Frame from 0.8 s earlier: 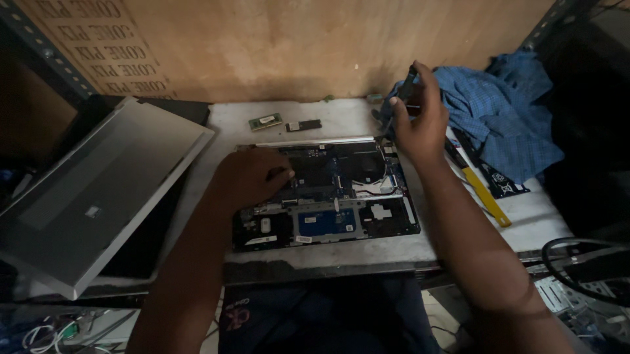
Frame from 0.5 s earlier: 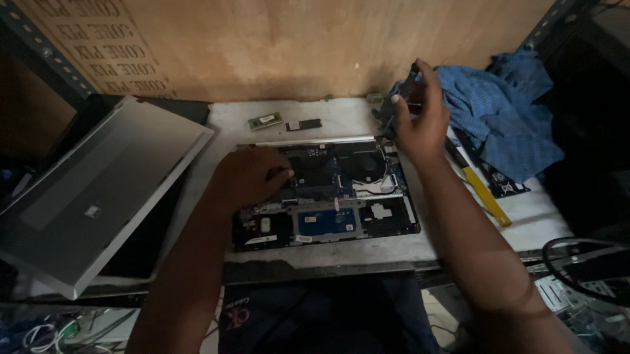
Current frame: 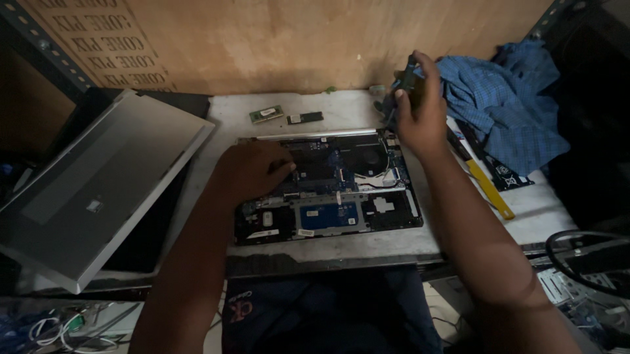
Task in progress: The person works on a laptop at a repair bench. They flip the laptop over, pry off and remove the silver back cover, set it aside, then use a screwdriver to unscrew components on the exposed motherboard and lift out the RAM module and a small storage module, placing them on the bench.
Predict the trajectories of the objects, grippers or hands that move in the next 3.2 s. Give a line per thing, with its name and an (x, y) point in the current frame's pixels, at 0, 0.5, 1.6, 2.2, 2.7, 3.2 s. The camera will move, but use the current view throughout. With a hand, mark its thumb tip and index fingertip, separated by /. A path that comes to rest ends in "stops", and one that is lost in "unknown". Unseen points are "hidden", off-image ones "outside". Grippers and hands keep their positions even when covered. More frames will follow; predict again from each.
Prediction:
green-handled screwdriver: (401, 90) (400, 91) (400, 91) (401, 90) (362, 110) (370, 111)
left hand: (290, 169)/(286, 165) (289, 169)/(286, 163) (286, 170)/(284, 163) (295, 166)/(292, 156) (322, 178)/(313, 161) (296, 161)/(287, 157)
right hand: (401, 91)/(419, 55) (401, 90)/(417, 56) (396, 92)/(420, 53) (393, 93)/(430, 55) (356, 118)/(389, 84) (365, 116)/(401, 82)

